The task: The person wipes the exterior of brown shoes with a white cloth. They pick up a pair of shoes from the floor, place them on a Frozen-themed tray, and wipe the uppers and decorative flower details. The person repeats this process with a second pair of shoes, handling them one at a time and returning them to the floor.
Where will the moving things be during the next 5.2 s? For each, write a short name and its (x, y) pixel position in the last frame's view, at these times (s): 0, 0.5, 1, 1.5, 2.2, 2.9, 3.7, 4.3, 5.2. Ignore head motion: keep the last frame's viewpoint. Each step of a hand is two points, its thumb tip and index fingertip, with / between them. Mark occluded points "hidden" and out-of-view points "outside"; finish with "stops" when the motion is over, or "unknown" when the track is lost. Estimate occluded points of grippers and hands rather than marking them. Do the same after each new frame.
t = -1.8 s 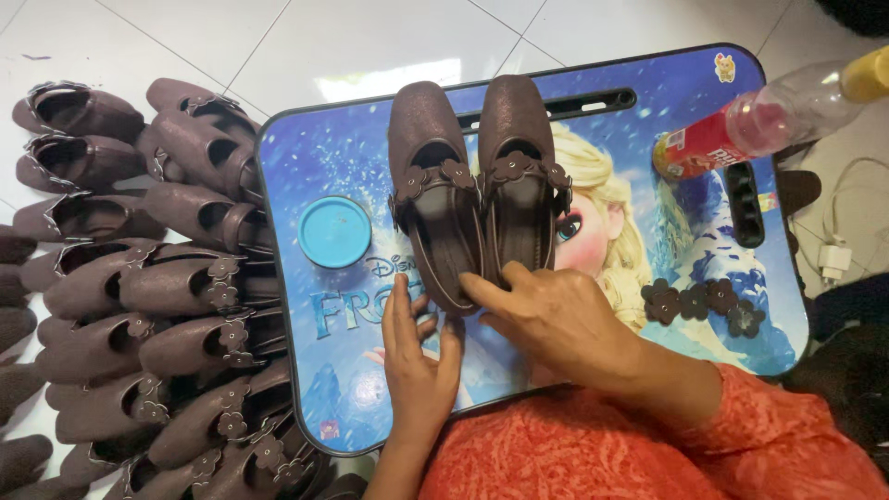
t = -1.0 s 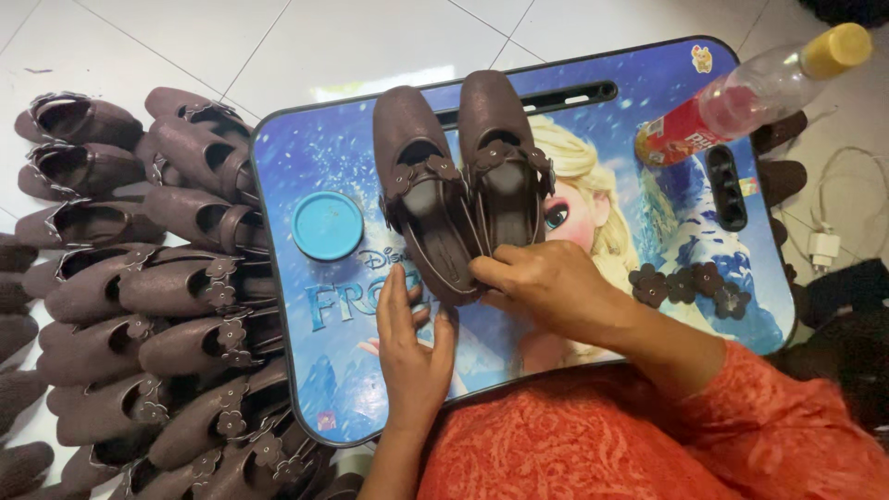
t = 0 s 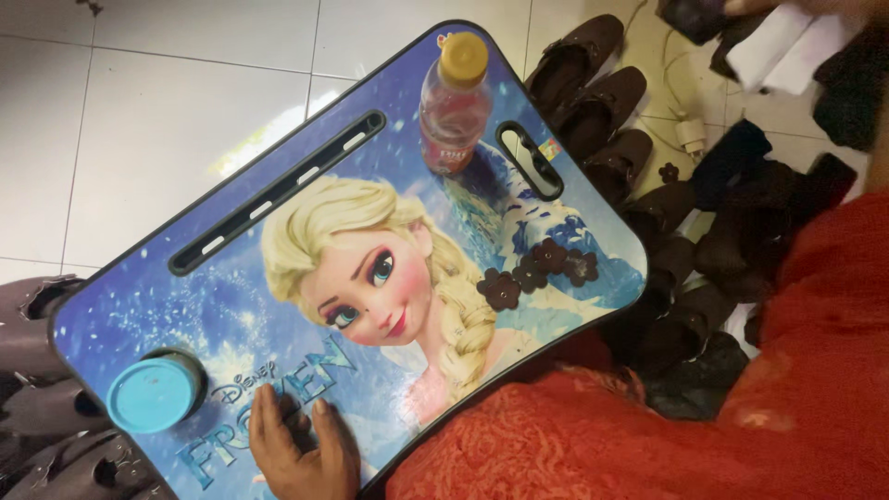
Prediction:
pair of brown shoes with flower straps: (697, 17) outside outside stops
pair of brown shoes with plain straps: (44, 380) (44, 380) (44, 380) (44, 380) (44, 380) (47, 358) outside (137, 191) (159, 181)
brown shoe with flower strap: (30, 293) (30, 293) (30, 293) (30, 293) (30, 293) (30, 293) (30, 293) (30, 293) outside
white cloth: (778, 50) (629, 50) (516, 49) (618, 258) (374, 309) (375, 299) (360, 292) (365, 289) (368, 297)
left hand: (320, 401)/(265, 389) (312, 386)/(267, 377) (323, 382)/(282, 372) (329, 375)/(288, 359) (80, 471)/(66, 462) (91, 352)/(11, 341) outside (109, 232)/(59, 222) outside
right hand: (721, 19)/outside outside (489, 16)/outside (618, 224)/(587, 196) (381, 317)/(344, 276) (379, 323)/(349, 281) (367, 307)/(342, 285) (366, 299)/(349, 278) (368, 323)/(344, 280)

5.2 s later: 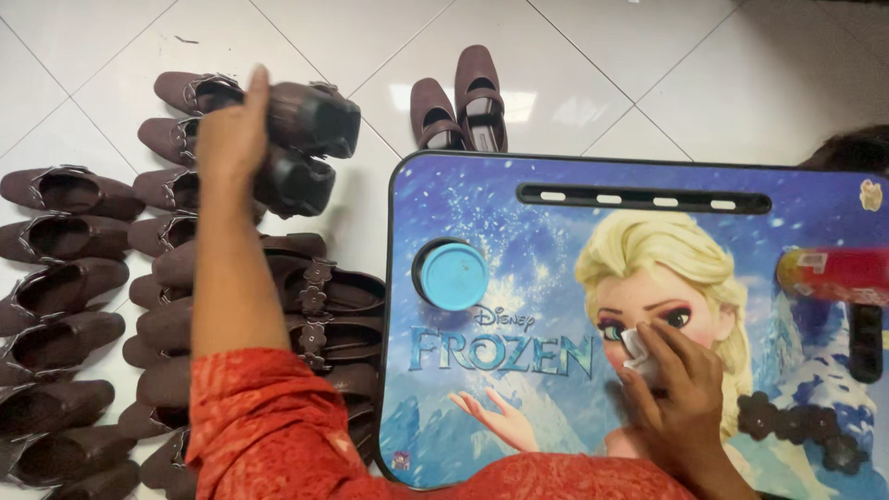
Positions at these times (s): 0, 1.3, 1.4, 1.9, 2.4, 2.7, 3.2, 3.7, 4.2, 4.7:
brown shoe with flower strap: (285, 181) (599, 296) (599, 296) (599, 296) (599, 296) (599, 296) (599, 296) (599, 296) (594, 290) (591, 294)
brown shoe with flower strap: (303, 118) (673, 349) stops
white cloth: (640, 350) (727, 432) (736, 458) (728, 451) (737, 494) (748, 493) (863, 453) outside outside outside
left hand: (267, 67)/(263, 117) (706, 491)/(713, 440) (737, 498)/(739, 444) (743, 483)/(732, 463) (753, 480)/(760, 461) outside/(786, 481) (763, 479)/(771, 459) (650, 411)/(652, 378) (569, 377)/(569, 351) (564, 370)/(518, 318)
right hand: (623, 370)/(646, 326) (748, 430)/(735, 408) (761, 467)/(749, 451) (768, 495)/(812, 455) (729, 491)/(714, 475) (736, 485)/(732, 467) (727, 459)/(744, 445) outside outside outside

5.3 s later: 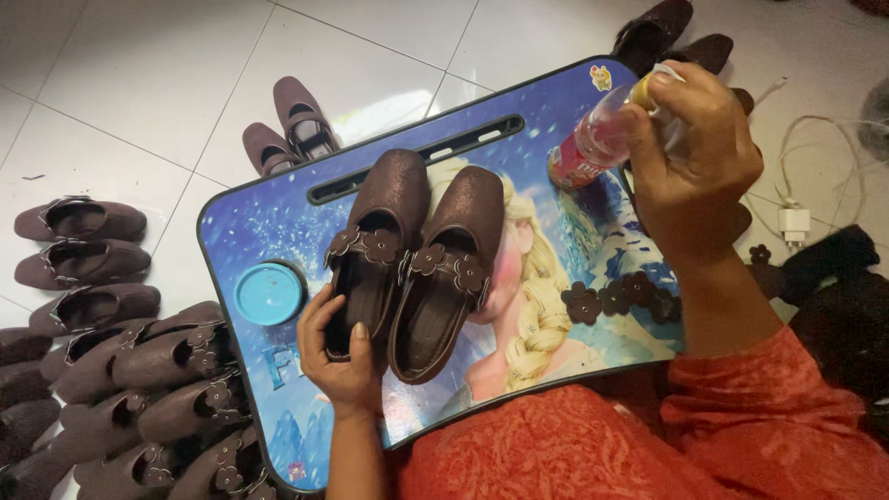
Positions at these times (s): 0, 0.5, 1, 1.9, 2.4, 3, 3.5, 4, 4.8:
brown shoe with flower strap: (372, 251) (372, 252) (371, 256) (369, 252) (369, 252) (360, 243) (388, 198) stops
brown shoe with flower strap: (447, 271) (447, 271) (447, 271) (447, 271) (447, 271) (447, 271) (447, 271) (450, 261) (459, 251)
white cloth: (670, 86) (642, 85) (661, 100) (740, 135) (746, 156) (710, 115) (665, 65) (570, 242) (460, 275)
plastic bottle with red label and yellow cap: (603, 136) (602, 144) (611, 149) (664, 129) (695, 121) (597, 114) (601, 109) (595, 113) (595, 113)
left hand: (360, 325)/(339, 299) (354, 323)/(336, 302) (353, 327)/(335, 306) (353, 325)/(337, 303) (363, 333)/(304, 297) (330, 327)/(281, 289) (349, 277)/(301, 249) (418, 302)/(398, 278) (454, 267)/(465, 277)
right hand: (625, 106)/(660, 92) (611, 104)/(644, 82) (632, 115)/(651, 103) (778, 76)/(784, 73) (801, 111)/(776, 98) (670, 100)/(657, 74) (686, 102)/(667, 76) (583, 253)/(583, 228) (478, 279)/(470, 261)

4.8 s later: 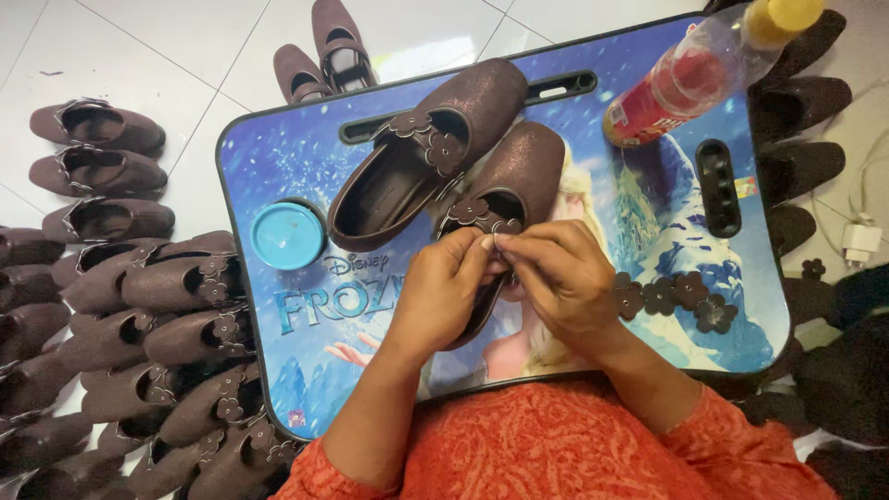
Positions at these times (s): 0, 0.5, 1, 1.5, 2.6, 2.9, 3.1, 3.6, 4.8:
brown shoe with flower strap: (497, 219) (495, 223) (496, 222) (496, 221) (511, 239) stops
white cloth: (497, 246) (527, 213) (548, 247) (565, 264) (523, 257) (509, 256) (530, 237) (511, 375) (505, 353)
left hand: (491, 236)/(501, 249) (490, 241)/(494, 253) (524, 239)/(493, 260) (535, 257)/(490, 271) (507, 254)/(517, 277) (503, 252)/(513, 274) (503, 252)/(509, 277) (495, 248)/(487, 295) (486, 245)/(500, 274)
right hand: (516, 253)/(511, 232) (534, 224)/(532, 206) (561, 252)/(562, 239) (574, 271)/(573, 258) (534, 261)/(532, 245) (525, 262)/(524, 246) (539, 248)/(539, 233) (529, 380)/(516, 366) (519, 369)/(503, 356)

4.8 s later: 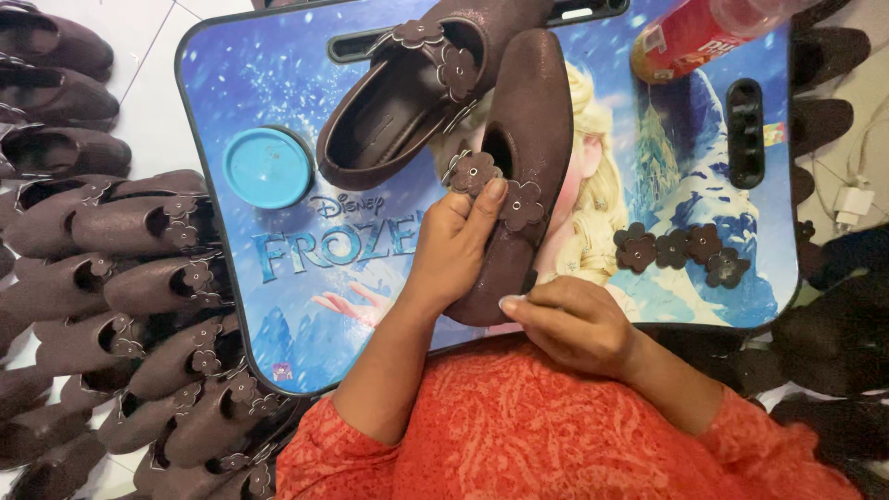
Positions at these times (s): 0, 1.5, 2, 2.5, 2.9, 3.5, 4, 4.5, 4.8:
brown shoe with flower strap: (515, 181) (527, 176) (527, 174) (528, 176) (521, 177) (517, 230) (520, 223) (515, 229) (524, 227)
white cloth: (514, 301) hidden (524, 255) (519, 294) (653, 251) outside outside (832, 113) (826, 112)
plastic bottle with red label and yellow cap: (711, 25) (711, 25) (711, 25) (711, 25) (711, 25) (711, 25) outside (806, 46) (778, 50)
left hand: (498, 185)/(509, 219) (493, 234)/(512, 228) (491, 230)/(507, 226) (492, 234)/(507, 230) (498, 249)/(502, 228) (468, 289)/(462, 259) (435, 258)/(426, 236) (467, 282)/(457, 247) (450, 273)/(463, 234)
right hand: (527, 318)/(514, 304) (526, 315)/(517, 305) (538, 277)/(529, 262) (538, 315)/(518, 290) (689, 232)/(686, 216) outside outside outside outside

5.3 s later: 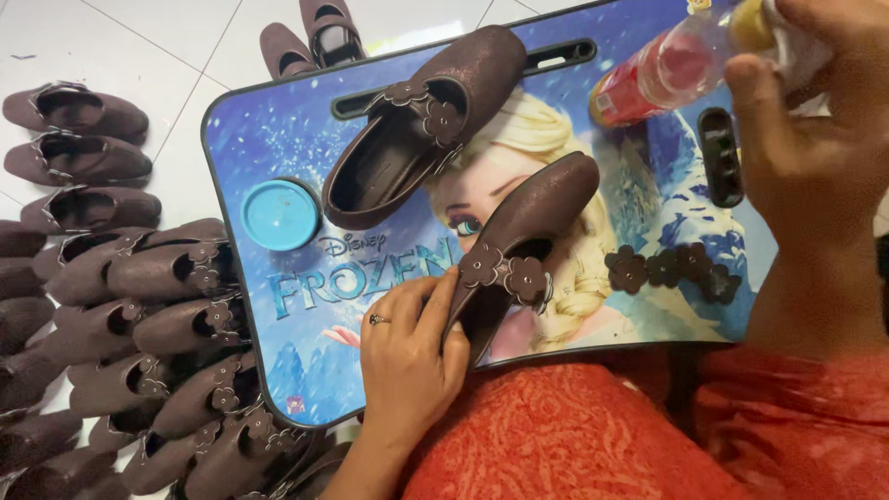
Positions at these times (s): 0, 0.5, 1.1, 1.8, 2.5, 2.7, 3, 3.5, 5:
brown shoe with flower strap: (511, 261) (523, 274) (544, 284) (553, 289) (525, 275) (498, 281) (479, 305) (494, 313) (457, 275)
white cloth: (797, 53) (613, 242) (536, 286) (593, 233) (616, 207) (608, 219) (605, 253) (566, 259) outside
left hand: (456, 326)/(450, 271) (503, 341)/(463, 283) (514, 345)/(482, 292) (512, 350)/(480, 291) (498, 322)/(472, 255) (482, 274)/(472, 237) (462, 319)/(489, 229) (492, 312)/(505, 251) (425, 315)/(408, 260)
right hand: (773, 99)/(792, 49) (626, 254)/(632, 229) (548, 294)/(543, 277) (618, 230)/(621, 219) (633, 172)/(628, 165) (626, 201)/(622, 189) (614, 246)/(618, 228) (582, 258)/(587, 246) outside

